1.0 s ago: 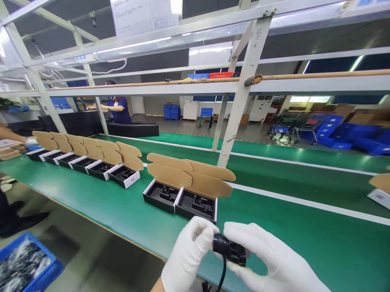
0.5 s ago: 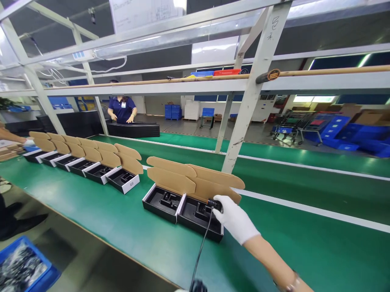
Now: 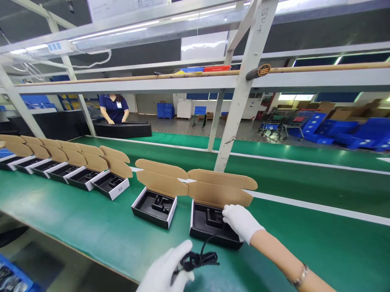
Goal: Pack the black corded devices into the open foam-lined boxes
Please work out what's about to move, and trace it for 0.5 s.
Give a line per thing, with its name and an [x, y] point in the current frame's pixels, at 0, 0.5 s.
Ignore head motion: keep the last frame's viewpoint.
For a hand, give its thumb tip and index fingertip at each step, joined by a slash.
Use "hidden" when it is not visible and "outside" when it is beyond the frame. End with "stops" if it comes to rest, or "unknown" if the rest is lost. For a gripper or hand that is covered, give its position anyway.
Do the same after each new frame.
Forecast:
left hand: [179, 268]/[191, 242] [221, 204]/[217, 192]
right hand: [227, 216]/[228, 220] [217, 214]/[215, 210]

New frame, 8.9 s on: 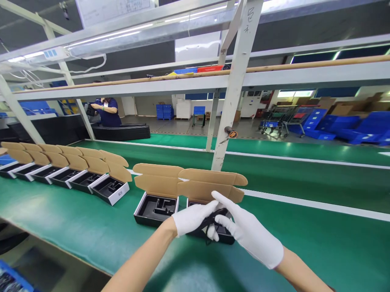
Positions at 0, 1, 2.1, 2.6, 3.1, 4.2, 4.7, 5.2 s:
black corded device: [218, 217] [286, 181] [286, 181] [286, 181] [286, 181] hidden hidden hidden
black corded device: hidden hidden hidden hidden hidden [201, 243] [214, 273] [229, 291]
open foam-lined box: [210, 207] [233, 208] [365, 190] stops
open foam-lined box: [157, 199] [157, 199] hidden [206, 211] stops
round black-and-orange cap: hidden hidden hidden hidden hidden [235, 134] [222, 279] hidden
right hand: [219, 212]/[210, 201] [236, 239]/[229, 235] unknown

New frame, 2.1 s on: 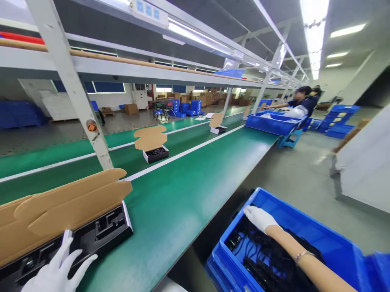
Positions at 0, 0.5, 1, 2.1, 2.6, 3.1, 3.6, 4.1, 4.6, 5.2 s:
black corded device: hidden hidden [259, 200] [84, 264] [102, 276] [104, 282] [104, 276] [122, 200] [99, 230] [101, 227]
round black-and-orange cap: hidden hidden hidden [96, 127] [106, 275] hidden hidden hidden hidden hidden

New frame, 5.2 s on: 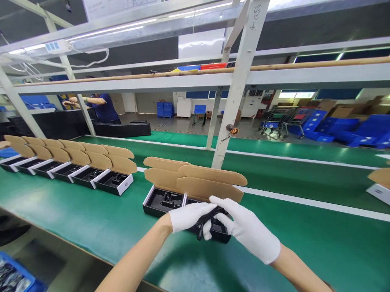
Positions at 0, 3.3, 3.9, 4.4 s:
black corded device: hidden hidden [201, 230] [221, 261]
round black-and-orange cap: hidden hidden [228, 191] [232, 266]
right hand: [218, 210]/[208, 201] [253, 167]/[257, 173] [224, 191]/[221, 187] [227, 273]/[211, 255]

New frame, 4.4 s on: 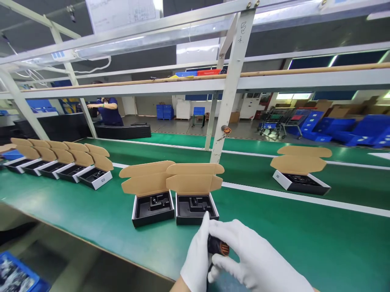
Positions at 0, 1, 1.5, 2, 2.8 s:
black corded device: [214, 245] [225, 233] [204, 200] [205, 209] [209, 215]
round black-and-orange cap: [224, 248] [210, 230] hidden hidden hidden
left hand: [209, 213]/[225, 236] [197, 220]/[221, 255] unknown
right hand: [220, 254]/[207, 240] [230, 232]/[222, 211] [209, 200]/[205, 197] [208, 215]/[204, 209] [212, 210]/[211, 217]

